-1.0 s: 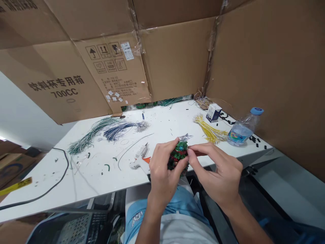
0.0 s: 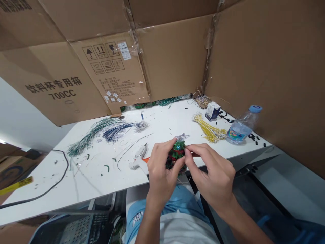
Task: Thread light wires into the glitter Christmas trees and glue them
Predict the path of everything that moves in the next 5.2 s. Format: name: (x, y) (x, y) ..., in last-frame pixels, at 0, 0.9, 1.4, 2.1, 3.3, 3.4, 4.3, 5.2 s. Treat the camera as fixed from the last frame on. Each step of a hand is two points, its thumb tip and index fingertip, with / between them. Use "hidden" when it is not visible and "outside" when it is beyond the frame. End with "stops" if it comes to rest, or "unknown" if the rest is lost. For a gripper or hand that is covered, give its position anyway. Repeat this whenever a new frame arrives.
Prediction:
green glitter Christmas tree: (177, 155) (115, 170) (107, 179) (138, 161) (141, 161) (141, 161) (140, 162) (143, 161)
white hot glue gun: (139, 159) (145, 157) (146, 156) (165, 156) stops
left hand: (182, 154)/(180, 142) (92, 158)/(94, 148) (100, 164)/(96, 157) (138, 152)/(135, 144) (134, 149)/(139, 143) (134, 149)/(138, 142) (133, 149)/(137, 142) (136, 148)/(138, 141)
right hand: (189, 151)/(184, 151) (165, 155)/(163, 158) (149, 165)/(149, 156) (159, 167)/(154, 170) (158, 167)/(155, 171) stops

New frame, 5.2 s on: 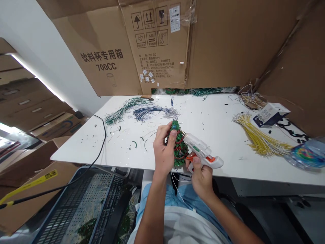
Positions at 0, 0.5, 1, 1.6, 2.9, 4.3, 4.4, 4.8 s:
green glitter Christmas tree: (179, 146) (179, 146) (179, 146) (173, 144) (196, 171) (210, 157) stops
white hot glue gun: (202, 151) (201, 151) (201, 151) (206, 147) hidden (185, 149) stops
left hand: (176, 130)/(176, 124) (175, 130)/(176, 123) (175, 130)/(176, 123) (163, 128)/(163, 122) (180, 136)/(191, 130) (194, 143)/(194, 140) (193, 143)/(193, 141) (194, 144)/(197, 143)
right hand: (195, 156)/(187, 161) (194, 155)/(187, 163) (194, 155)/(187, 164) (199, 153)/(191, 156) (214, 144)/(192, 146) (200, 162)/(203, 148) stops

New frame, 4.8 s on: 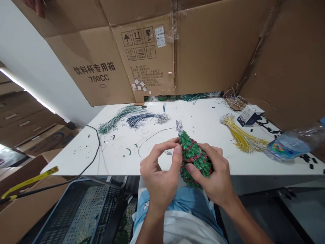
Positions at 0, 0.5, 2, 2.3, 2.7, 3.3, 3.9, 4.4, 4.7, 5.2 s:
green glitter Christmas tree: (192, 158) (193, 159) (191, 167) (197, 164) (204, 169) (199, 170) stops
left hand: (177, 148)/(179, 146) (177, 148)/(179, 146) (184, 145)/(188, 146) (191, 152)/(197, 151) (198, 159)/(205, 158) (194, 158)/(200, 157) (194, 159)/(201, 159) (196, 159)/(200, 158) (196, 158)/(200, 158) (197, 154)/(200, 155)
right hand: (187, 162)/(190, 151) (187, 163)/(191, 151) (195, 157)/(189, 144) (203, 158)/(190, 147) (208, 163)/(198, 147) (203, 161)/(195, 154) (202, 161)/(196, 154) (202, 161)/(196, 152) (202, 161)/(196, 152) (202, 158)/(196, 150)

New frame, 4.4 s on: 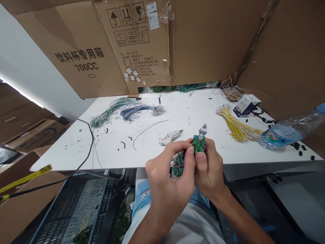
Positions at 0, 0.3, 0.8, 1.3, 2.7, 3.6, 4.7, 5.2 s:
green glitter Christmas tree: (194, 160) (194, 161) (193, 159) (192, 159) (190, 159) (201, 163) (203, 161) (202, 161)
left hand: (190, 151)/(194, 149) (190, 149)/(194, 150) (191, 146)/(194, 147) (189, 147)/(192, 148) (188, 146)/(190, 148) (193, 151)/(204, 147) (194, 152)/(208, 148) (194, 159)/(207, 148)
right hand: (197, 153)/(191, 144) (197, 152)/(191, 143) (196, 150)/(191, 141) (194, 151)/(190, 142) (193, 151)/(188, 144) (205, 147)/(192, 141) (206, 146)/(196, 153) (206, 147)/(195, 153)

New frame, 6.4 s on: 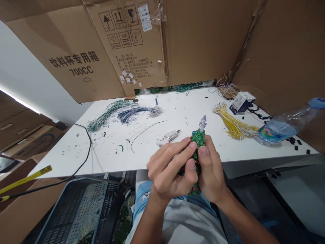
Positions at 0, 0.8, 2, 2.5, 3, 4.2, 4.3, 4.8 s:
green glitter Christmas tree: (197, 161) (197, 160) (199, 159) (197, 158) (195, 158) (198, 158) (198, 157) (197, 151)
left hand: (190, 159)/(200, 149) (189, 159)/(200, 148) (193, 153)/(203, 144) (196, 154)/(200, 141) (196, 152)/(199, 140) (196, 151)/(203, 141) (195, 149)/(203, 140) (202, 153)/(201, 134)
right hand: (199, 146)/(190, 150) (199, 146)/(191, 150) (202, 141)/(193, 148) (205, 136)/(192, 137) (203, 136)/(190, 135) (201, 139)/(189, 144) (201, 138)/(190, 144) (211, 133)/(199, 126)

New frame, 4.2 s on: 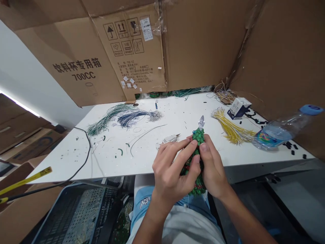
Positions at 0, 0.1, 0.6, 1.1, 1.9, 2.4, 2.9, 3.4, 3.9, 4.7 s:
green glitter Christmas tree: (197, 162) (197, 162) (196, 155) (195, 150) (190, 154) (150, 162) (121, 165) (123, 164) (131, 163) (174, 187)
single green light wire: (143, 134) (143, 134) (143, 134) (143, 134) (143, 134) (143, 134) (151, 130) (160, 125) (181, 115) (208, 155)
left hand: (195, 155)/(201, 146) (194, 153)/(201, 145) (201, 157)/(199, 139) (209, 163)/(192, 136) (198, 165)/(193, 136) (123, 147)/(152, 143) (84, 155)/(126, 144) (90, 152)/(122, 144) (104, 145)/(134, 141) (163, 148)/(195, 161)
right hand: (200, 143)/(188, 148) (199, 143)/(189, 148) (209, 138)/(198, 131) (211, 138)/(202, 129) (199, 158)/(198, 136) (190, 127)/(187, 128) (163, 125)/(164, 121) unknown

